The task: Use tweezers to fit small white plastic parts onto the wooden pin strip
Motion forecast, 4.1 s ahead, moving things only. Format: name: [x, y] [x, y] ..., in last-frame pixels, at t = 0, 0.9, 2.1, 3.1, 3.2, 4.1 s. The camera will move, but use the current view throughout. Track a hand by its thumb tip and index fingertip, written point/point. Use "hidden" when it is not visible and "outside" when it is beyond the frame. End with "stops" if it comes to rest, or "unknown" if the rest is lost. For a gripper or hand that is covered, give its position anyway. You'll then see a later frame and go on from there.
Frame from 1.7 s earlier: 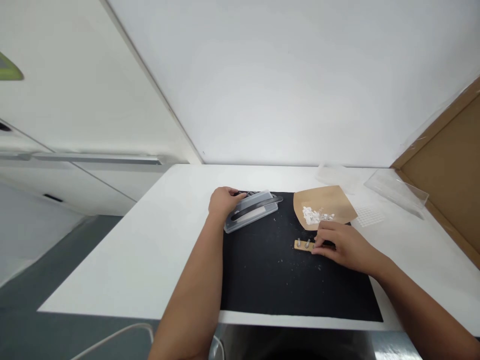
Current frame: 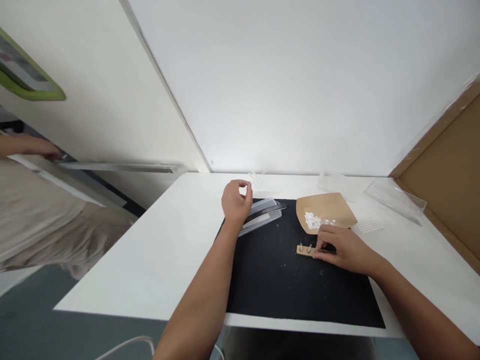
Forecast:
clear plastic sprue of nail tips: [255, 184] [324, 213] [320, 222] [332, 223] [334, 219] [323, 220]
left hand: [249, 185]/[247, 185] [313, 223]/[305, 224] [313, 227]/[309, 229] [311, 226]/[313, 216] [315, 234]/[316, 217] [313, 224]/[317, 223]
right hand: [316, 255]/[322, 253] [318, 232]/[340, 198] [325, 226]/[322, 224] [340, 217]/[339, 216] [342, 215]/[340, 213] [330, 225]/[330, 224]

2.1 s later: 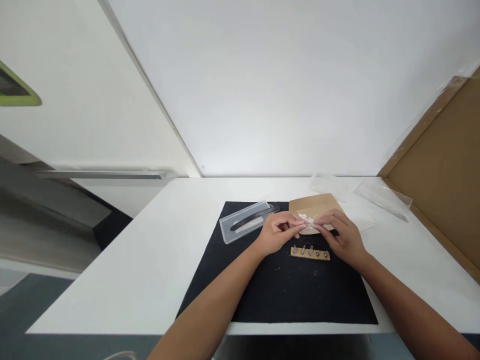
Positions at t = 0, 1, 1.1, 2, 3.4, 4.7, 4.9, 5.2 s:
clear plastic sprue of nail tips: [311, 223] [323, 223] [324, 219] [314, 221] [314, 221] [259, 201] [257, 202] [253, 203]
left hand: [306, 229]/[302, 231] [304, 227]/[306, 217] [308, 235]/[309, 219] [306, 225]/[310, 224] [300, 227]/[309, 221] [263, 201]/[260, 197] [274, 209]/[270, 206] [277, 214]/[273, 212]
right hand: [318, 226]/[315, 224] [332, 217]/[331, 216] [333, 215]/[332, 213] [322, 225]/[323, 224] [322, 220]/[321, 223] [323, 221]/[324, 220] stops

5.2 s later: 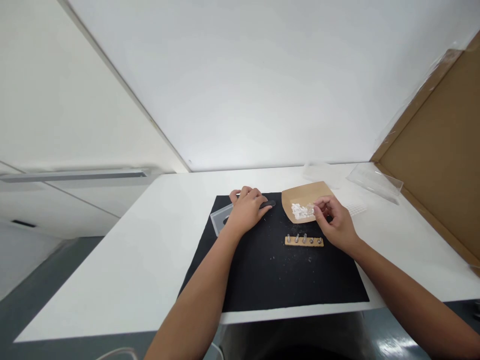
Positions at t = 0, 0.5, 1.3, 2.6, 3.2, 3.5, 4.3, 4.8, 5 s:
black nail file: [251, 209] [280, 214] [279, 213] [274, 204] [273, 203] [272, 203] [268, 204] [265, 208] [269, 210]
small clear nail tip: [313, 207] [307, 212] [307, 214] [306, 214] [306, 214] [309, 212] [389, 173] [364, 183] [355, 187]
left hand: [269, 206]/[266, 203] [294, 219]/[296, 210] [293, 216]/[295, 213] [271, 198]/[276, 190] [288, 208]/[270, 187] [280, 204]/[270, 188] [271, 203]/[261, 178] [268, 203]/[259, 177] [272, 203]/[261, 178]
right hand: [315, 209]/[316, 206] [310, 215]/[311, 213] [311, 218]/[311, 217] [311, 219]/[310, 216] [311, 218]/[310, 216] [313, 214]/[312, 214] [395, 175]/[399, 173] [387, 182]/[392, 180] [367, 187]/[371, 185]

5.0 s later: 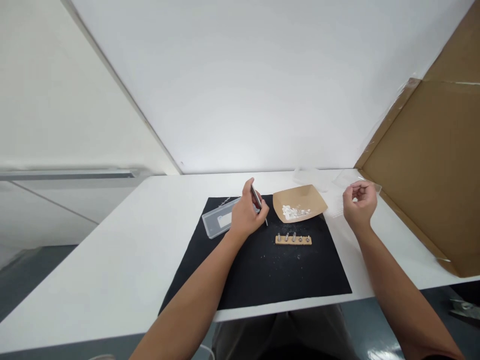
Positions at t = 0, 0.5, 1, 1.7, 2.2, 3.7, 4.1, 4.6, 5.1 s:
black nail file: [259, 204] [263, 204] [267, 203] [269, 201] [269, 202] [282, 209] [290, 211] stops
small clear nail tip: [337, 189] [318, 198] [300, 214] [298, 232] [298, 233] [296, 214] stops
left hand: [263, 204]/[252, 180] [259, 201]/[260, 181] [265, 205]/[268, 185] [268, 208]/[271, 186] [270, 209]/[269, 184] [279, 214]/[282, 211] [282, 217]/[284, 214] stops
right hand: [347, 189]/[351, 187] [319, 201]/[322, 198] [302, 222]/[303, 219] [306, 238]/[300, 234] [302, 234]/[299, 233] [300, 216]/[298, 215] stops

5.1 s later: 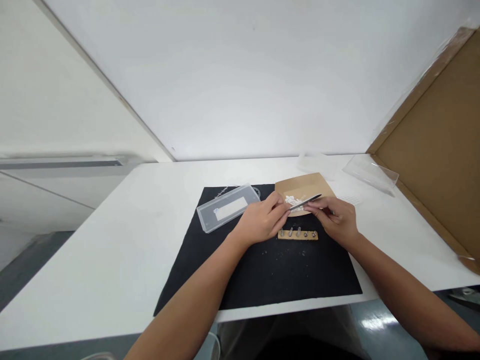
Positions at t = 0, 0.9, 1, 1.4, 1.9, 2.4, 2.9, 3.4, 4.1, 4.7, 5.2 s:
small clear nail tip: [304, 206] [313, 202] [313, 202] [312, 199] [308, 197] [306, 194] [312, 196] [311, 197] [312, 198] [301, 203] [307, 193]
left hand: [286, 213]/[289, 207] [285, 210]/[290, 204] [286, 211]/[291, 203] [288, 213]/[294, 205] [293, 211]/[297, 205] [292, 210]/[297, 203] [291, 212]/[296, 205] [293, 214]/[296, 206] [289, 208]/[290, 203] [294, 211]/[299, 212] [295, 207]/[299, 214]
right hand: [307, 208]/[309, 207] [317, 200]/[318, 203] [316, 199]/[318, 203] [314, 198]/[318, 204] [311, 196]/[315, 202] [309, 193]/[312, 199] [315, 195]/[317, 201] [312, 197]/[315, 202] [315, 198]/[318, 202] [304, 202]/[308, 208] [309, 193]/[313, 199]

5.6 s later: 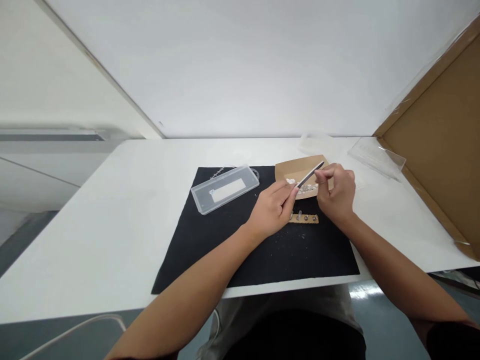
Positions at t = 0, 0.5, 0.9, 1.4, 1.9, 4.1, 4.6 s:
black nail file: [302, 182] [305, 182] [304, 183] [294, 168] [290, 167] [290, 173] [292, 173]
small clear nail tip: [314, 172] [325, 168] [322, 170] [321, 171] [316, 176] hidden hidden
left hand: [297, 191]/[300, 197] [297, 193]/[300, 198] [296, 192]/[300, 197] [283, 180]/[287, 183] [282, 176]/[287, 178] [280, 182]/[287, 179] [282, 183]/[289, 177]
right hand: [316, 172]/[319, 180] [328, 168]/[329, 176] [322, 172]/[324, 178] [324, 173]/[325, 178] [318, 178]/[321, 182] unknown

